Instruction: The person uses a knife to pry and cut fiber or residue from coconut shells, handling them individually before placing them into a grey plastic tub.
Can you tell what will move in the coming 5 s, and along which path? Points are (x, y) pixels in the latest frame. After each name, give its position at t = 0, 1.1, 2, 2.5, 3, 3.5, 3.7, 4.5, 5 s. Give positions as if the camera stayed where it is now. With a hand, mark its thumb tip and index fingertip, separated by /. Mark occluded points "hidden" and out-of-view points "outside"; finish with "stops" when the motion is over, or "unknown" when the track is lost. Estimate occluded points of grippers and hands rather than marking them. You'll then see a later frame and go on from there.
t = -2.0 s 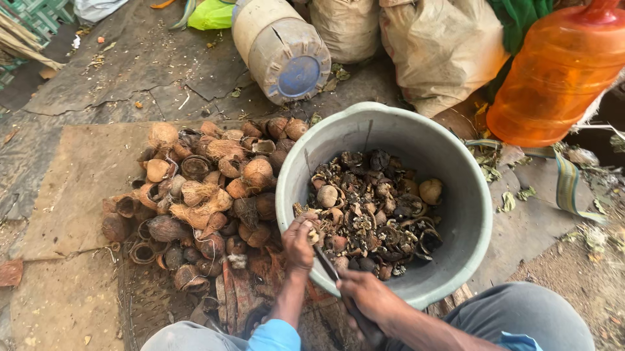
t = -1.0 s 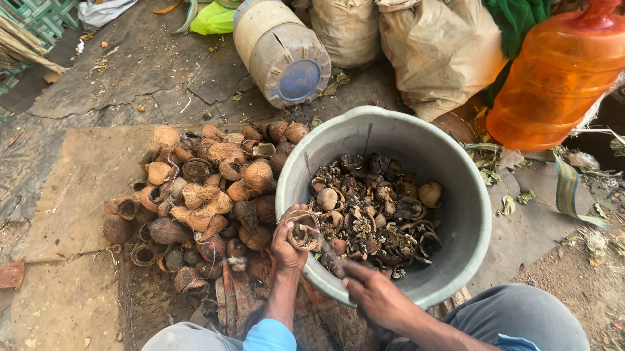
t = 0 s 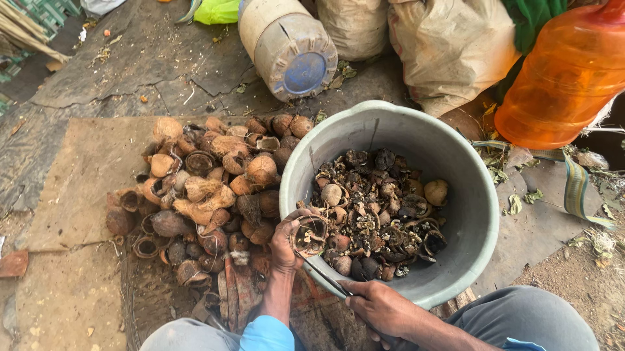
knife with dark handle: (342, 290) (342, 284) (341, 280) (342, 276) (339, 286) (341, 281) (339, 278) (346, 264) (340, 277)
left hand: (295, 222)/(307, 211) (290, 215)/(304, 203) (301, 214)/(311, 209) (285, 216)/(302, 200) (297, 222)/(313, 206) (313, 222)/(318, 208) (307, 223)/(307, 208) (292, 224)/(300, 206) (299, 216)/(313, 211)
right hand: (351, 301)/(337, 282) (344, 292)/(335, 278) (340, 282)/(331, 272) (346, 284)/(338, 272) (343, 294)/(336, 279) (341, 287)/(334, 277) (337, 283)/(330, 275) (347, 266)/(342, 257) (342, 285)/(334, 275)

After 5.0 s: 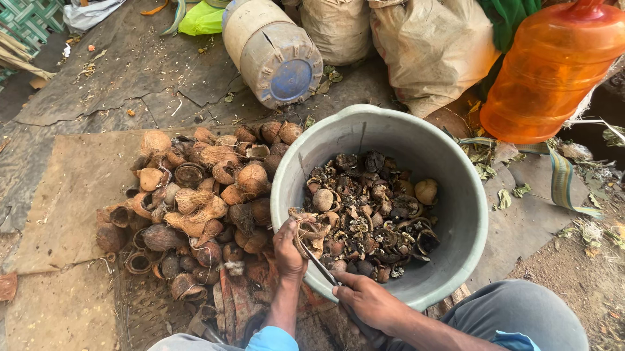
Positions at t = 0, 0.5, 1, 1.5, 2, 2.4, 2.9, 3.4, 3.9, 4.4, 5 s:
knife with dark handle: (334, 283) (330, 278) (350, 246) (343, 247) (341, 262) (341, 264) (343, 262) (342, 266) (349, 272) (344, 260) (346, 276)
half coconut shell: (310, 234) (308, 233) (323, 242) (296, 231) (289, 233) (289, 233) (293, 232) (294, 233) (294, 241) (295, 242) (293, 249)
left hand: (291, 224)/(305, 217) (298, 221)/(303, 218) (305, 214)/(327, 210) (275, 221)/(297, 207) (278, 225)/(280, 211) (281, 227)/(281, 211) (287, 228)/(286, 211) (288, 227)/(287, 212) (287, 242)/(295, 222) (280, 231)/(293, 216) (281, 245)/(296, 229)
right hand: (336, 291)/(328, 280) (334, 282)/(326, 276) (338, 252)/(342, 246) (339, 256)/(335, 260) (342, 268)/(349, 275) (342, 269)/(350, 274) (346, 271)/(350, 269) (345, 273)/(347, 269) (352, 276)/(349, 275) (353, 272)/(354, 267) (351, 279)/(342, 276)

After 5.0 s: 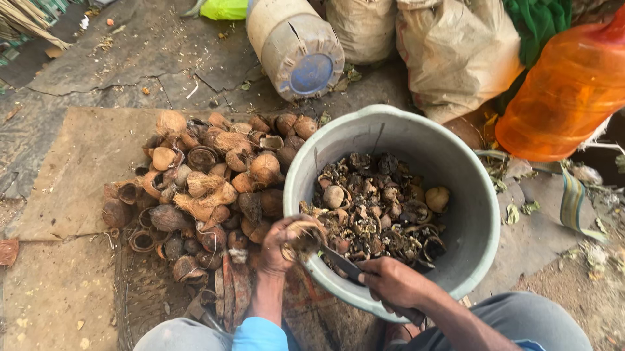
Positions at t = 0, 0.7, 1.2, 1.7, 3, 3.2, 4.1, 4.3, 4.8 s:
knife with dark handle: (354, 272) (353, 257) (349, 264) (344, 260) (349, 245) (358, 224) (364, 213) (357, 211) (354, 212)
half coconut shell: (304, 240) (306, 229) (292, 225) (290, 223) (288, 221) (300, 225) (328, 229) stops
left hand: (293, 235)/(309, 221) (290, 218)/(303, 206) (268, 216)/(290, 203) (265, 216)/(289, 202) (264, 212)/(287, 200) (280, 211)/(294, 204) (343, 226)/(339, 220) (343, 227)/(336, 220) (336, 227)/(338, 225)
right hand: (360, 276)/(350, 272) (359, 269)/(361, 264) (354, 271)/(349, 272) (346, 265)/(342, 253) (352, 252)/(352, 245) (353, 235)/(354, 236) (349, 223)/(352, 220) (352, 226)/(350, 220) (348, 219)/(349, 222)

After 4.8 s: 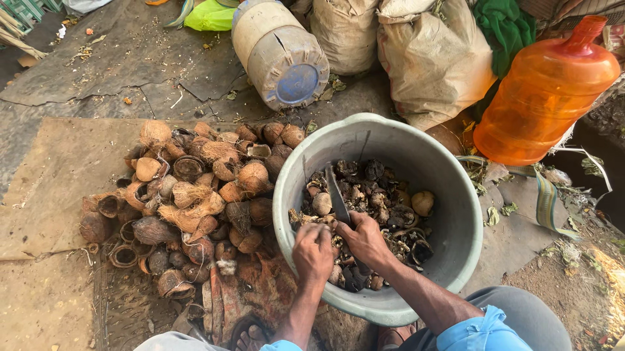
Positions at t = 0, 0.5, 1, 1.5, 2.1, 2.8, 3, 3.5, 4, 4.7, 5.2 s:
knife with dark handle: (343, 215) (330, 227) (327, 230) (328, 229) (340, 217) (338, 222) (338, 225) (341, 233) (336, 217) (332, 221) (332, 222)
half coconut shell: (317, 234) (311, 241) (313, 244) (311, 245) (315, 238) (316, 243) (317, 245) (317, 247) (314, 239) (308, 240) (308, 240)
left hand: (326, 231)/(327, 230) (310, 232)/(318, 232) (311, 234)/(314, 241) (310, 232)/(313, 234) (320, 229)/(326, 226) (324, 236)/(328, 236) (328, 241)/(333, 243) (328, 247)/(332, 255) (324, 231)/(331, 232) (312, 225)/(319, 224) (311, 230)/(319, 228)
right hand: (337, 223)/(338, 225) (337, 235)/(335, 225) (348, 252)/(333, 219) (347, 242)/(331, 222) (344, 223)/(343, 227) (342, 229)/(343, 223) (341, 231)/(339, 225) (340, 237)/(334, 237) (341, 222)/(337, 212) (341, 230)/(333, 211) (342, 231)/(333, 217)

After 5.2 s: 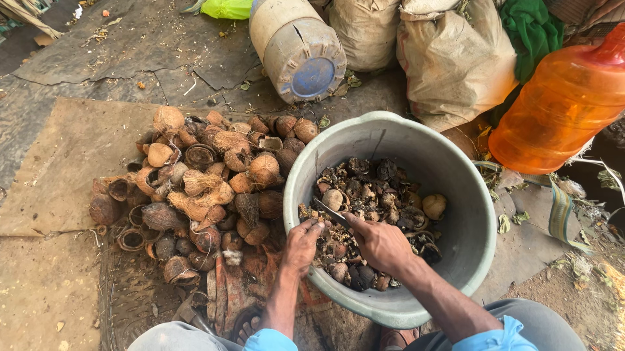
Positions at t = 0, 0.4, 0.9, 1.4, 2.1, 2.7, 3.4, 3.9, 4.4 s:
knife with dark handle: (344, 220) (346, 231) (354, 220) (370, 218) (341, 258) (337, 256) (335, 264) stops
half coconut shell: (320, 237) (324, 243) (334, 260) (342, 257) stops
small coconut scrap: hidden hidden hidden (344, 228) (310, 233) (312, 229) (311, 230) (307, 229) (302, 227)
left hand: (322, 227)/(329, 226) (325, 232)/(329, 236) (336, 232)/(345, 236) (349, 232)/(339, 224) (277, 211)/(309, 201) (284, 210)/(311, 207) (284, 209)/(307, 206) (281, 211)/(305, 209) (304, 223)/(306, 202)
right hand: (354, 230)/(346, 215) (350, 233)/(343, 223) (345, 229)/(348, 221) (358, 218)/(360, 220) (355, 275)/(343, 250) (361, 285)/(343, 252) (333, 273)/(328, 257) (333, 275)/(325, 270) (336, 266)/(326, 257)

